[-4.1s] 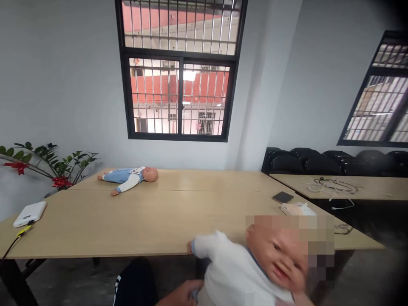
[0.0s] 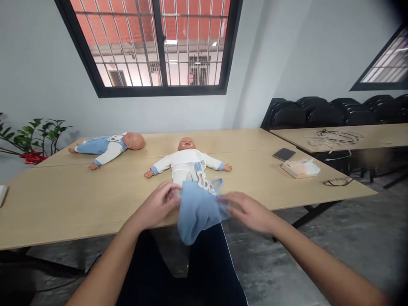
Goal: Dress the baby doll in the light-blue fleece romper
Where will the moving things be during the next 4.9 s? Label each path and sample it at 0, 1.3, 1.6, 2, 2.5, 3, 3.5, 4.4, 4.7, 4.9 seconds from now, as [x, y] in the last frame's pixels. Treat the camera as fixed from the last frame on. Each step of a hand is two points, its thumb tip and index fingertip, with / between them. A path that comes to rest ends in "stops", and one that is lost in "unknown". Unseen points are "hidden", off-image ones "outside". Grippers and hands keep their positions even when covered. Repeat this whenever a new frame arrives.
light-blue fleece romper: [200, 207] [194, 191] [196, 192] [195, 185] [196, 183] [195, 181] [197, 177] stops
left hand: [181, 201]/[185, 194] [187, 162]/[186, 160] [193, 176]/[189, 173] [192, 166]/[192, 164] [195, 180]/[196, 166] [190, 163]/[188, 165] [192, 167]/[193, 168] [189, 169]/[192, 163] [187, 180]/[191, 171] [186, 176]/[186, 170]
right hand: [227, 209]/[217, 202] [187, 160]/[185, 160] [188, 158]/[187, 158] [191, 151]/[190, 154] [189, 164]/[191, 163] [192, 171]/[191, 169] [192, 164]/[189, 162] [193, 168]/[191, 163] [195, 168]/[190, 162] [194, 168]/[190, 166]

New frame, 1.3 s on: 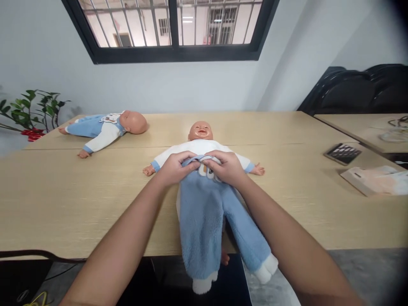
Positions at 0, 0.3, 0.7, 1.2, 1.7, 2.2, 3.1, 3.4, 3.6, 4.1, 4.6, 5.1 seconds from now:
baby doll in white clothes: [200, 148] [200, 148] [200, 148] [200, 148] [200, 148] [200, 148] [200, 148] [200, 148] [200, 148] [201, 166] [199, 171] [203, 161]
light-blue fleece romper: [210, 212] [213, 214] [212, 203] [214, 201] [212, 196] [217, 191] [215, 186] [217, 183] [219, 185] [234, 259] [226, 270] [215, 247]
left hand: [201, 163]/[199, 159] [210, 188]/[203, 179] [209, 172]/[208, 166] [214, 199]/[215, 170] [207, 168]/[203, 167] [209, 176]/[209, 173] [204, 178]/[208, 166] [200, 193]/[206, 177] [199, 185]/[199, 175] [215, 258]/[216, 268] [203, 267]/[200, 280] [185, 248]/[192, 241]
right hand: [202, 160]/[199, 159] [203, 157]/[202, 156] [211, 149]/[207, 151] [205, 169]/[208, 165] [209, 181]/[207, 175] [211, 171]/[205, 163] [211, 176]/[208, 165] [213, 174]/[206, 163] [213, 177]/[206, 170] [177, 191]/[193, 192] [159, 204]/[178, 171] [175, 182]/[187, 157]

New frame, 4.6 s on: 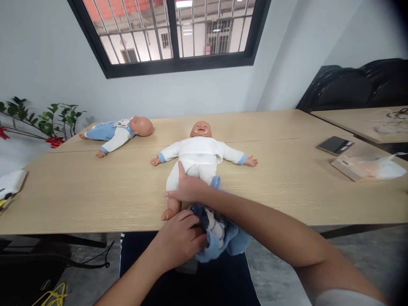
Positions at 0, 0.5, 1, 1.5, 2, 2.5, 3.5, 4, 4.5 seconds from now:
baby doll in white clothes: [198, 162] [201, 152] [200, 153] [200, 153] [199, 154] [200, 154] [192, 154] [197, 159] [196, 156]
light-blue fleece romper: [220, 234] [212, 220] [195, 219] [189, 219] [189, 222] [189, 220] [206, 164] [200, 167] [198, 169]
left hand: [201, 232]/[199, 242] [187, 221]/[193, 216] [164, 205]/[154, 207] [169, 204]/[165, 198] [174, 204]/[171, 194] [175, 203]/[166, 189] [173, 204]/[162, 199] [170, 205]/[161, 199] [167, 174]/[163, 170]
right hand: [166, 187]/[181, 163] [178, 168]/[188, 150] [181, 174]/[188, 153] [174, 173]/[193, 153] [179, 173]/[194, 156] [182, 186]/[190, 160] [226, 133]/[221, 134] [223, 154]/[220, 152] [212, 155]/[213, 144]

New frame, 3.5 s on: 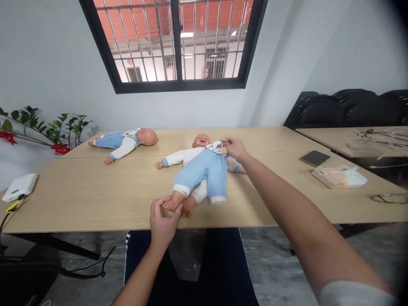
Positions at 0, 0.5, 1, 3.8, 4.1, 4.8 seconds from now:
light-blue fleece romper: [205, 172] [200, 174] [199, 176] [203, 185] [191, 174] [198, 178]
left hand: [178, 205]/[169, 200] [175, 206]/[168, 201] [174, 178]/[171, 174] [214, 169]/[204, 169] [213, 169]/[203, 168] [205, 153]/[195, 162]
right hand: [222, 145]/[219, 146] [220, 163]/[218, 162] [211, 163]/[212, 155] unknown

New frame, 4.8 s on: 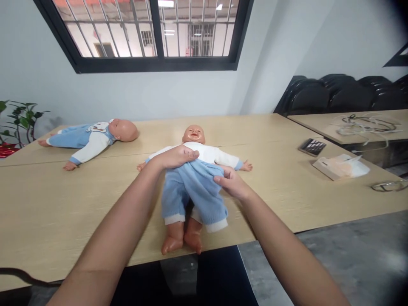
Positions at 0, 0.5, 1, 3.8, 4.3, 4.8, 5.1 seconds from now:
baby doll in white clothes: [193, 166] [193, 166] [193, 166] [196, 157] [197, 158] [202, 154] [202, 153]
light-blue fleece romper: [194, 187] [195, 188] [196, 188] hidden [215, 190] [229, 191] [225, 184]
left hand: [203, 153]/[188, 164] [197, 173]/[199, 173] [203, 178]/[204, 171] unknown
right hand: [211, 177]/[207, 175] [213, 187]/[200, 169] [207, 173]/[204, 166] [224, 164]/[225, 158] [222, 164]/[225, 158] [224, 161]/[222, 167] [224, 159]/[217, 165]

